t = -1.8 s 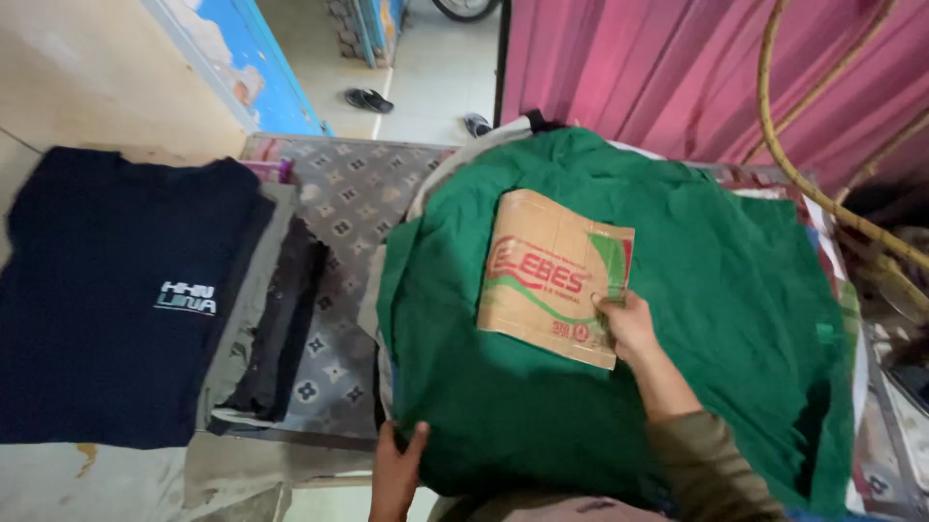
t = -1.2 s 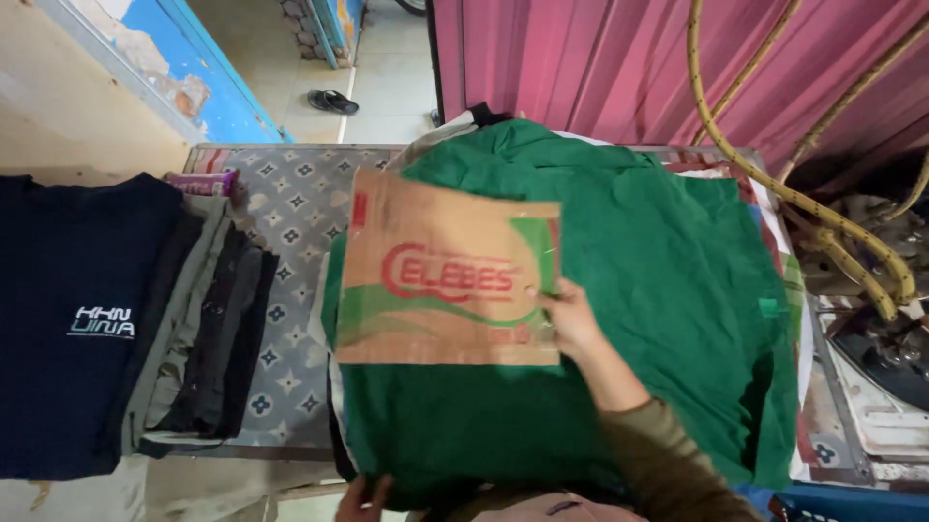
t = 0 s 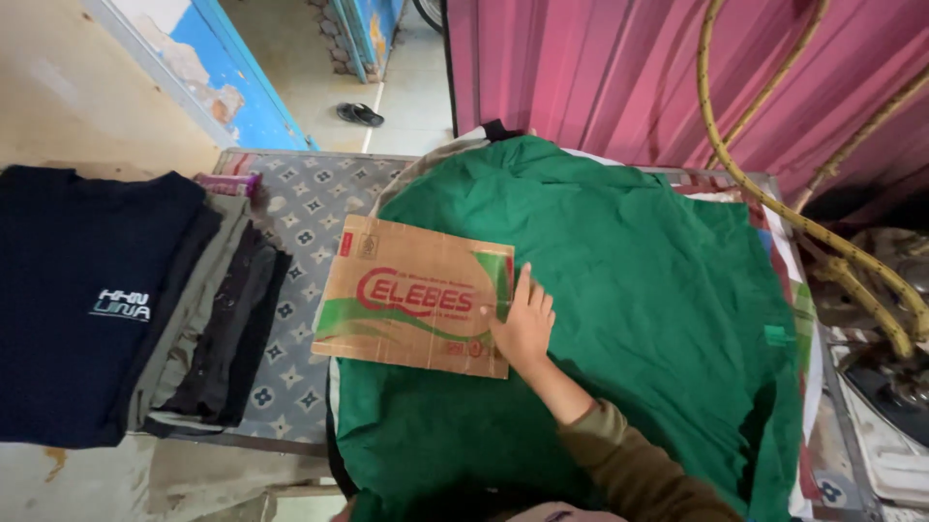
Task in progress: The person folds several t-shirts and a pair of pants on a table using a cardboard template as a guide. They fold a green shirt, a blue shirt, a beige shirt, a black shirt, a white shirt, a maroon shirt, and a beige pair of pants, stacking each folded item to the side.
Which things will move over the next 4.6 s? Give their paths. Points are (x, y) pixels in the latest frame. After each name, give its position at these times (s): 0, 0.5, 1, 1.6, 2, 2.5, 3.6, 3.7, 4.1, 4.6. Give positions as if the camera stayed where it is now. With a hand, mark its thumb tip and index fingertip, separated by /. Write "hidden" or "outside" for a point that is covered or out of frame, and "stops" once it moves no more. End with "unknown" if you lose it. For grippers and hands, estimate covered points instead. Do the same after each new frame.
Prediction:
brown cardboard folding template: (418, 297) (369, 224) stops
green zip-up shirt: hidden hidden (560, 304) (558, 278) (557, 276) (536, 267) (555, 262) (552, 262) (548, 279) (557, 275)
right hand: (485, 310)/(528, 266) (556, 476)/(541, 417) (810, 457)/(782, 431) (728, 341)/(777, 324) (760, 356)/(784, 324) (518, 172)/(537, 174) (499, 238)/(499, 224) (443, 268)/(451, 232) (464, 305)/(454, 275) (674, 223)/(665, 201)

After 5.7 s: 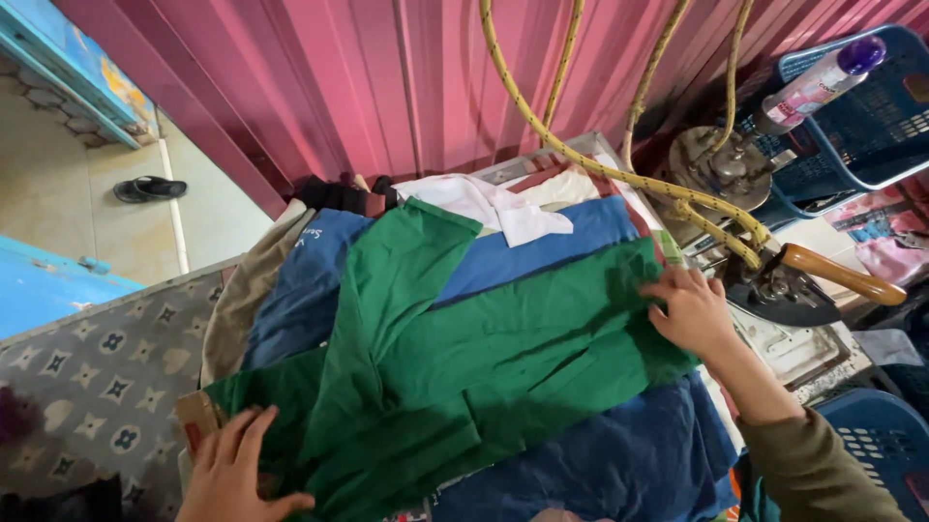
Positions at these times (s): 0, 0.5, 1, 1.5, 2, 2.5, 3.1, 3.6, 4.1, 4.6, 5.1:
green zip-up shirt: (457, 370) (450, 366) (456, 372) (466, 384) (470, 374) (440, 382) (454, 372) (406, 382) (419, 399) (353, 415) (323, 436)
left hand: (306, 490)/(272, 409) (315, 504)/(267, 455) (316, 507)/(262, 455) (316, 505)/(267, 448) (315, 510)/(275, 446) (392, 436)/(373, 384) (394, 431)/(377, 382) (484, 389)/(480, 350) (539, 382)/(532, 354) (325, 429)/(318, 400) (226, 475)/(150, 446)
right hand: (652, 313)/(640, 289) (431, 253)/(442, 268) (425, 264)/(428, 242) (518, 319)/(500, 318) (403, 460)/(392, 409) (569, 264)/(564, 242) (659, 292)/(657, 269) (590, 333)/(585, 292) (589, 354)/(606, 342) (411, 465)/(377, 426) (364, 469)/(325, 435)

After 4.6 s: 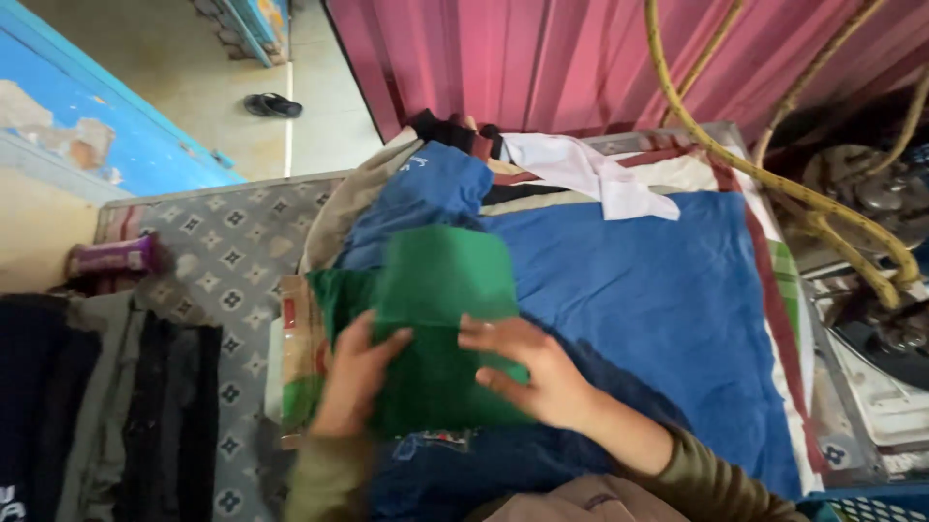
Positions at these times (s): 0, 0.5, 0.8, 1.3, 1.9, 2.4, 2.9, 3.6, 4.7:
brown cardboard folding template: (299, 355) (299, 355) (321, 378) (362, 420) hidden hidden hidden hidden outside
green zip-up shirt: (428, 334) (391, 348) (405, 344) (402, 371) (523, 373) (528, 344) (296, 370) outside outside
left hand: (406, 335)/(404, 310) (318, 346)/(269, 302) (369, 275)/(351, 255) (327, 306)/(347, 268) (462, 285)/(443, 297) (462, 408)/(433, 393) outside outside outside
right hand: (483, 380)/(463, 336) (426, 382)/(403, 341) (366, 439)/(334, 389) (485, 403)/(468, 373) (614, 299)/(573, 320) (578, 291)/(569, 285) (388, 280)/(357, 244) outside outside

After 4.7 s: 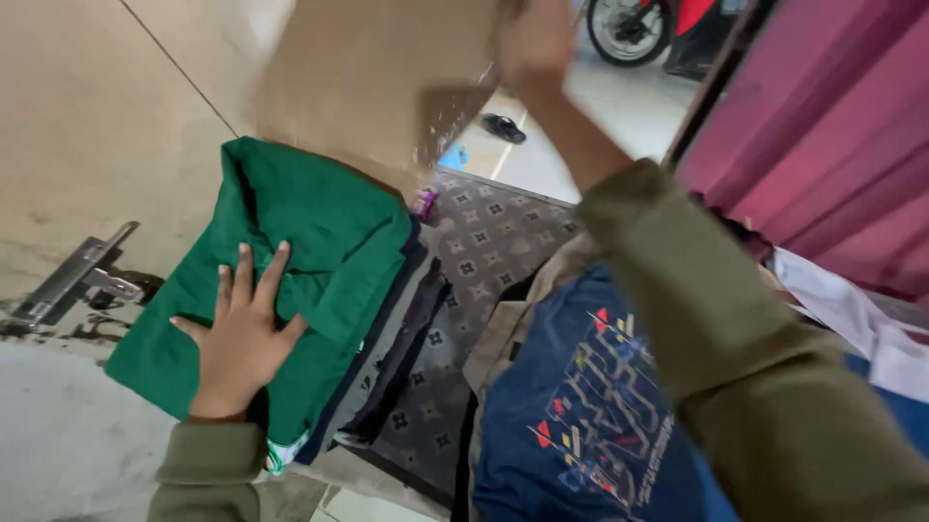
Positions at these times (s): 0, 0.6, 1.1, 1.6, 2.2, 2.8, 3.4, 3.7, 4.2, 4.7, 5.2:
brown cardboard folding template: (385, 80) (624, 393) (604, 380) (588, 376) (596, 367) stops
blue printed t-shirt: (624, 406) (790, 454) (779, 462) (773, 477) (747, 485) (727, 471) (746, 434) (731, 442) (748, 433) (734, 445) (721, 476)
white garment: (856, 319) (856, 319) (856, 319) (856, 319) (856, 319) (856, 319) (856, 319) (856, 319) outside (836, 261) (836, 261)
left hand: (307, 315)/(283, 250) (505, 470)/(480, 458) (484, 472)/(480, 474) outside/(502, 505) outside unknown
right hand: (504, 5)/(514, 17) (711, 486)/(702, 482) (694, 477)/(684, 465) (688, 472)/(678, 460) outside outside outside outside outside outside outside

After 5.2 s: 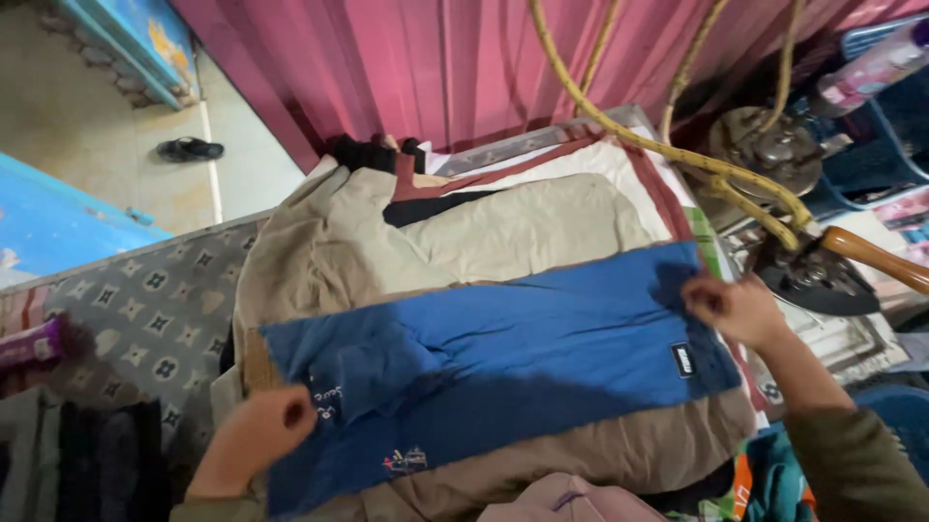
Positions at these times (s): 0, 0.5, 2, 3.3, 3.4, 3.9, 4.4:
brown cardboard folding template: (257, 362) (257, 362) (257, 362) (352, 331) (311, 279) (158, 383) hidden
blue printed t-shirt: (501, 362) (475, 361) (383, 386) (346, 380) (330, 396) (217, 408) outside
left hand: (315, 409)/(311, 397) (410, 384)/(411, 343) (383, 381)/(391, 362) (65, 349)/(116, 364) (131, 352)/(146, 367) outside unknown
right hand: (691, 311)/(687, 297) (660, 281)/(666, 266) (468, 460)/(442, 431) (443, 383)/(420, 367) (424, 351)/(408, 326) (276, 389)/(228, 331) outside

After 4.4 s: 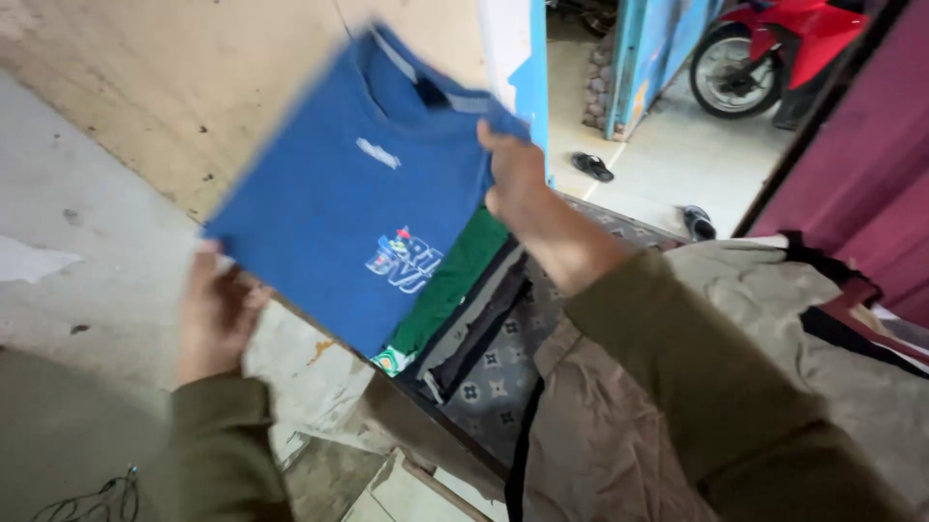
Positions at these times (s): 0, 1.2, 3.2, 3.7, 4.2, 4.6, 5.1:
brown cardboard folding template: hidden (518, 113) (585, 319) stops
blue printed t-shirt: (363, 196) (390, 279) hidden hidden hidden hidden hidden
beige shirt: (682, 406) (682, 406) (760, 519) (822, 480) (784, 465) (780, 465) (781, 502)
left hand: (218, 249)/(229, 252) (303, 353)/(327, 376) unknown
right hand: (482, 122)/(485, 116) (602, 85)/(607, 78) outside outside outside outside outside

